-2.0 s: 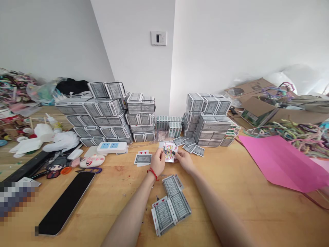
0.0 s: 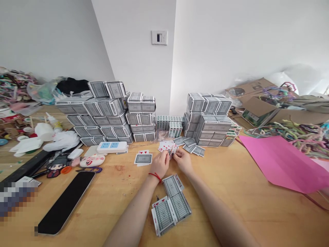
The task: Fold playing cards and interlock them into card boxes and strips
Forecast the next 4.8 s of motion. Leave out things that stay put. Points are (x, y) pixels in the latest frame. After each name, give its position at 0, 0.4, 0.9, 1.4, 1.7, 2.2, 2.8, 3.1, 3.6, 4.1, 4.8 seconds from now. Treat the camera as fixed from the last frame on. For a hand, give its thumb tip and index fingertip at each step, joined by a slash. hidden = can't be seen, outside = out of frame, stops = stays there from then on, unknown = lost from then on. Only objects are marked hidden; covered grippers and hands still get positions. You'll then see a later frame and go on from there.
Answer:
right hand: (172, 155)/(171, 152) (172, 156)/(170, 151) (174, 154)/(171, 152) (175, 153)/(174, 152) (174, 154)/(175, 155) (175, 153)/(176, 153) (176, 152)/(176, 155) (177, 151)/(175, 152) (178, 151)/(176, 153) (178, 151)/(177, 155) (178, 150)/(174, 151)

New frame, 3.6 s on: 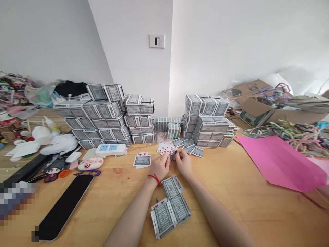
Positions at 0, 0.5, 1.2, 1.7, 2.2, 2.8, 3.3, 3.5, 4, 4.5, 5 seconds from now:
face playing card: (173, 155) (173, 156) (169, 154) (171, 155) (170, 157) (166, 163) (164, 163) (164, 163) (168, 155) stops
left hand: (168, 159)/(169, 161) (169, 160)/(170, 161) (165, 155)/(166, 157) (168, 157)/(166, 161) (168, 158)/(166, 163) (168, 154)/(167, 151) (168, 155)/(166, 152) (168, 154)/(164, 152) (163, 153)/(164, 149) stops
right hand: (176, 152)/(175, 154) (177, 153)/(176, 156) (177, 151)/(173, 153) (176, 152)/(168, 155) (174, 153)/(171, 157) (167, 157)/(168, 164) (165, 164)/(170, 168) (164, 165)/(168, 169) (170, 156)/(168, 151) (171, 155)/(171, 146) (171, 154)/(172, 145)

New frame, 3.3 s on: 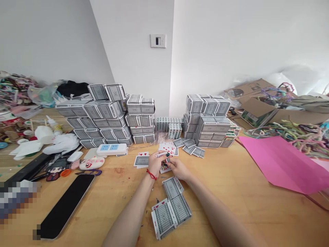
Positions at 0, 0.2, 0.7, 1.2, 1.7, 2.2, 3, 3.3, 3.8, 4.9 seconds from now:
face playing card: (164, 163) (164, 163) (169, 155) (169, 157) (169, 157) (170, 155) (170, 155) (170, 156) (169, 156) (170, 159)
right hand: (165, 164)/(171, 168) (164, 165)/(169, 169) (171, 156)/(169, 151) (172, 155)/(171, 146) (172, 154)/(172, 146) (173, 154)/(175, 145) (173, 154)/(174, 146) (173, 154)/(174, 146) (174, 154)/(170, 153) (175, 154)/(172, 152)

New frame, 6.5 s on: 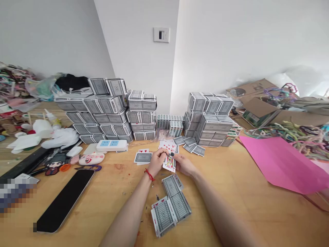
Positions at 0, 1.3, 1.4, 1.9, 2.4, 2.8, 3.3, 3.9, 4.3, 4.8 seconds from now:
face playing card: (170, 163) (167, 162) (167, 161) (169, 161) (167, 161) (167, 161) (166, 161) (166, 161) (167, 160) (167, 154)
left hand: (166, 155)/(169, 156) (169, 152)/(168, 155) (168, 152)/(168, 154) (169, 153)/(170, 155) (168, 151)/(168, 154) (170, 154)/(170, 153) (167, 151)/(167, 155) (167, 151)/(166, 155) (166, 150)/(164, 156) (163, 148)/(163, 149)

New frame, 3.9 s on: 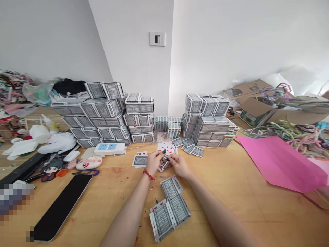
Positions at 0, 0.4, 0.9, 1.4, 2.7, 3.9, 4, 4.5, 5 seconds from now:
face playing card: (164, 163) (165, 162) (165, 156) (168, 156) (170, 159) stops
left hand: (165, 153)/(164, 158) (164, 152)/(163, 158) (161, 150)/(162, 151) (165, 154)/(166, 152) (168, 157)/(169, 159) (165, 155)/(166, 155) (165, 155)/(166, 155) (167, 156)/(167, 155) (165, 154)/(166, 152)
right hand: (167, 159)/(165, 161) (168, 158)/(166, 160) (169, 157)/(170, 158) (172, 154)/(172, 152) (171, 155)/(171, 154) stops

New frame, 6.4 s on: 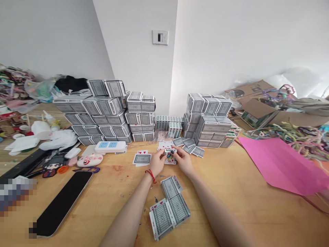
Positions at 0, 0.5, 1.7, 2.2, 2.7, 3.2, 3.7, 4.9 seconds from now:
left hand: (168, 156)/(169, 150) (167, 155)/(166, 151) (166, 156)/(167, 154) (165, 156)/(167, 152) (164, 156)/(167, 151) (168, 158)/(169, 157) stops
right hand: (173, 153)/(172, 149) (177, 151)/(177, 152) (171, 156)/(172, 158) stops

